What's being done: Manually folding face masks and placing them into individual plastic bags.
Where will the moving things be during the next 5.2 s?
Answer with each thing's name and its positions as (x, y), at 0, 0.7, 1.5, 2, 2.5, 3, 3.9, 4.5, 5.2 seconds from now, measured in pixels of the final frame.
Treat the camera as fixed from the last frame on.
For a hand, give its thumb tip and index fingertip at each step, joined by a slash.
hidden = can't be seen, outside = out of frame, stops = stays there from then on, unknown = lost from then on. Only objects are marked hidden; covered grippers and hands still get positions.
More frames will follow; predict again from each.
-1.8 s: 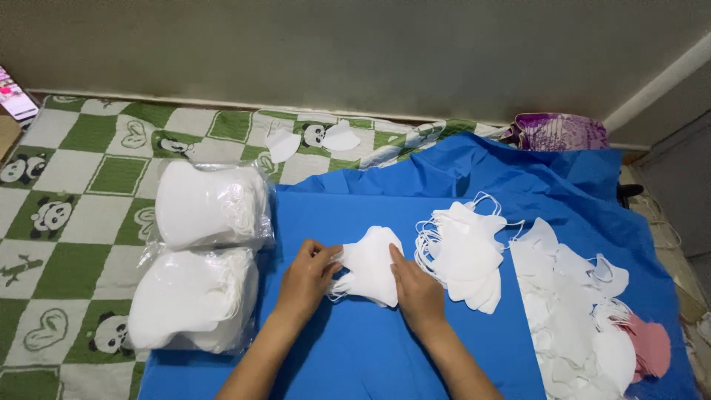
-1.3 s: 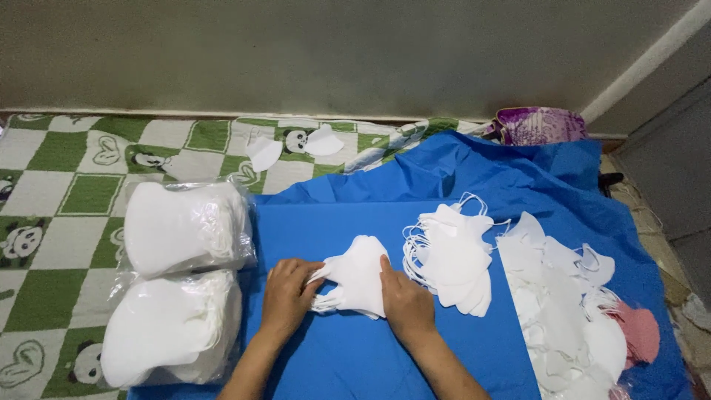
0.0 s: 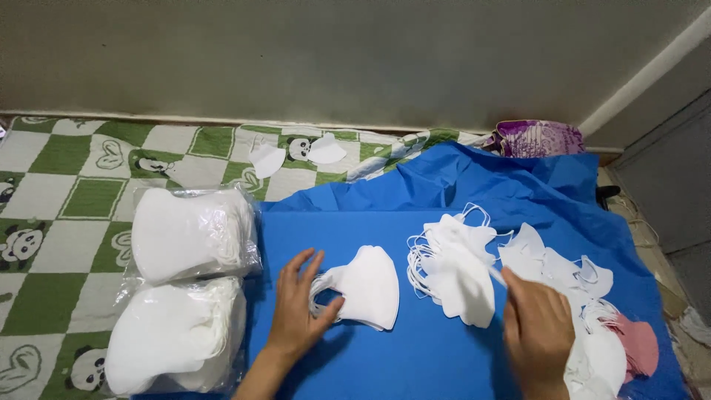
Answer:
white face mask: (475, 264) (359, 291) (368, 282) (369, 284) (369, 284) (369, 284) (369, 284) hidden hidden
white face mask: hidden (454, 268) (454, 268) (454, 268) (454, 268) (456, 282) (393, 305) (377, 294) (370, 288)
left hand: (342, 300)/(324, 255) (318, 288)/(317, 268) (380, 290)/(349, 266) (360, 281)/(340, 237) (320, 298)/(306, 272) (323, 298)/(310, 272) (339, 300)/(339, 292) (321, 290)/(322, 278) (334, 295)/(320, 270)
right hand: (508, 296)/(508, 273) (388, 288)/(393, 260) (353, 326)/(386, 264) (377, 319)/(403, 270) (478, 311)/(466, 268) (478, 291)/(470, 276) (429, 295)/(424, 292) (410, 285)/(408, 269) (473, 302)/(464, 278)

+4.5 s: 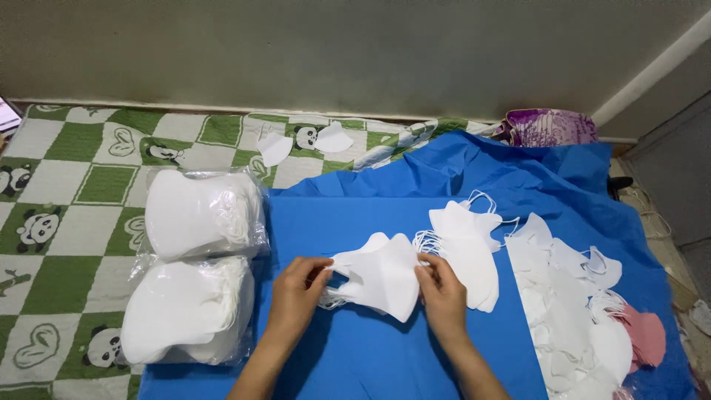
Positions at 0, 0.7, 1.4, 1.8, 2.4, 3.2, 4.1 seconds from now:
white face mask: (468, 264) (468, 264) (464, 265) (487, 265) (378, 285) (370, 275) (373, 274)
left hand: (329, 274)/(331, 263) (342, 280)/(328, 256) (340, 275)/(322, 249) (407, 298)/(389, 246) (328, 278)/(330, 263) (325, 276)/(325, 261) (336, 268)/(324, 252)
right hand: (417, 272)/(416, 256) (478, 291)/(471, 267) (488, 290)/(481, 264) (523, 281)/(520, 262) (405, 273)/(406, 254) (402, 267)/(404, 249) (479, 303)/(475, 276)

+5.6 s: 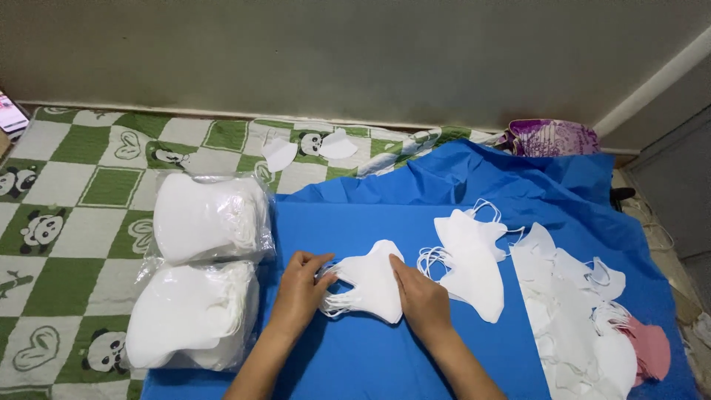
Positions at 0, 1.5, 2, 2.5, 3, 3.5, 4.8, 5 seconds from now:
white face mask: (473, 273) (473, 275) (473, 279) (477, 282) (493, 309) (413, 315) (379, 283) (382, 282)
left hand: (333, 280)/(332, 258) (341, 277)/(332, 257) (340, 275)/(332, 257) (340, 275)/(331, 255) (349, 281)/(338, 253) (386, 302)/(385, 301) (332, 283)/(332, 263) (343, 286)/(329, 257)
right hand: (395, 275)/(396, 256) (503, 303)/(492, 288) (500, 309)/(497, 302) (509, 307)/(507, 297) (538, 308)/(536, 301) (436, 324)/(442, 291) (408, 289)/(409, 265) (474, 290)/(479, 272)

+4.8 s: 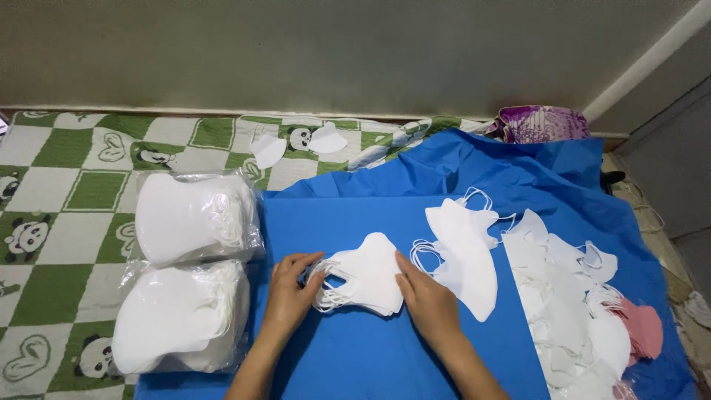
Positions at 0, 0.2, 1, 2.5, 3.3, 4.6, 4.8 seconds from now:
white face mask: (467, 278) (467, 278) (465, 278) (364, 272) (362, 265) stops
white face mask: hidden hidden hidden (473, 261) (473, 261) (419, 326) (390, 300)
left hand: (322, 277)/(322, 257) (333, 279)/(318, 251) (339, 275)/(323, 251) (328, 275)/(317, 252) (323, 281)/(327, 252) (379, 324)/(381, 315) (339, 292)/(343, 283)
right hand: (399, 280)/(399, 256) (464, 278)/(469, 261) (480, 290)/(493, 279) (397, 275)/(402, 249) (440, 268)/(448, 247) (465, 326)/(444, 316) (427, 299)/(420, 288)

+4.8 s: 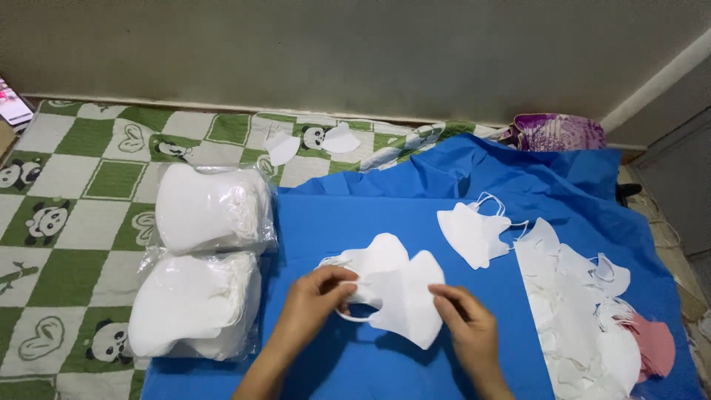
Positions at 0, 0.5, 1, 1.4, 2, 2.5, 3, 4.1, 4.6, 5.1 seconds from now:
white face mask: (405, 299) (379, 275) (378, 266) (378, 266) (378, 266) (378, 266) hidden hidden hidden hidden
white face mask: (478, 234) (478, 234) (478, 234) (478, 234) (485, 224) (417, 297) (378, 277) stops
white face mask: (449, 227) (449, 227) (449, 227) (449, 227) (449, 227) (449, 227) (449, 227) (463, 220) (461, 224) (459, 297)
left hand: (352, 290)/(356, 281) (335, 275)/(335, 252) (349, 274)/(332, 249) (340, 260)/(330, 246) (328, 258)/(327, 242) (382, 311)/(384, 253) (332, 274)/(332, 256) (341, 269)/(328, 249) (323, 260)/(324, 246) (358, 290)/(355, 244)
right hand: (439, 302)/(432, 290) (402, 273)/(404, 250) (447, 258)/(453, 236) (460, 253)/(468, 233) (476, 239)/(472, 210) (464, 317)/(458, 294) (406, 283)/(405, 260) (456, 245)/(456, 241) (477, 241)/(475, 239) (513, 329)/(498, 305)

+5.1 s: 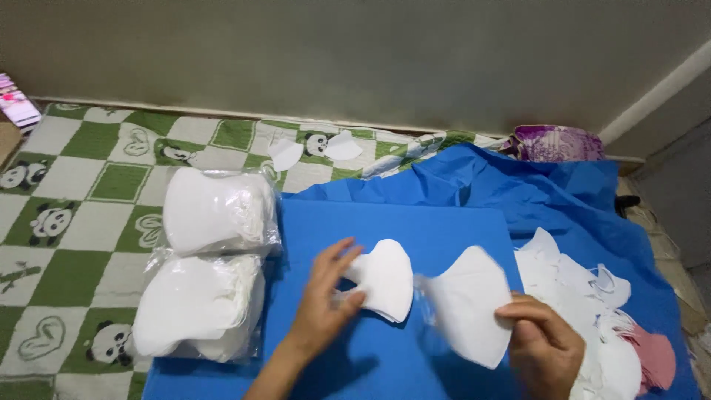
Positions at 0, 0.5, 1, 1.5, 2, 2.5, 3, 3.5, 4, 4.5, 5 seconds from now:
white face mask: (469, 306) (390, 292) (382, 285) stops
bunch of white face masks: hidden hidden hidden hidden (568, 344) (560, 356) (576, 371) (531, 278) (488, 302) (489, 314) (489, 314)
left hand: (367, 295)/(364, 251) (346, 285)/(349, 271) (340, 280)/(338, 263) (338, 286)/(340, 270) (346, 280)/(337, 252) stops
right hand: (519, 340)/(504, 315) (418, 303)/(417, 280) (408, 288)/(409, 267) (410, 293)/(410, 275) (541, 342)/(565, 327) (532, 362)/(532, 333) (621, 372)/(612, 349) (488, 303)/(486, 278) (472, 312)/(461, 265) (488, 264)/(492, 234) (491, 263)/(494, 231)

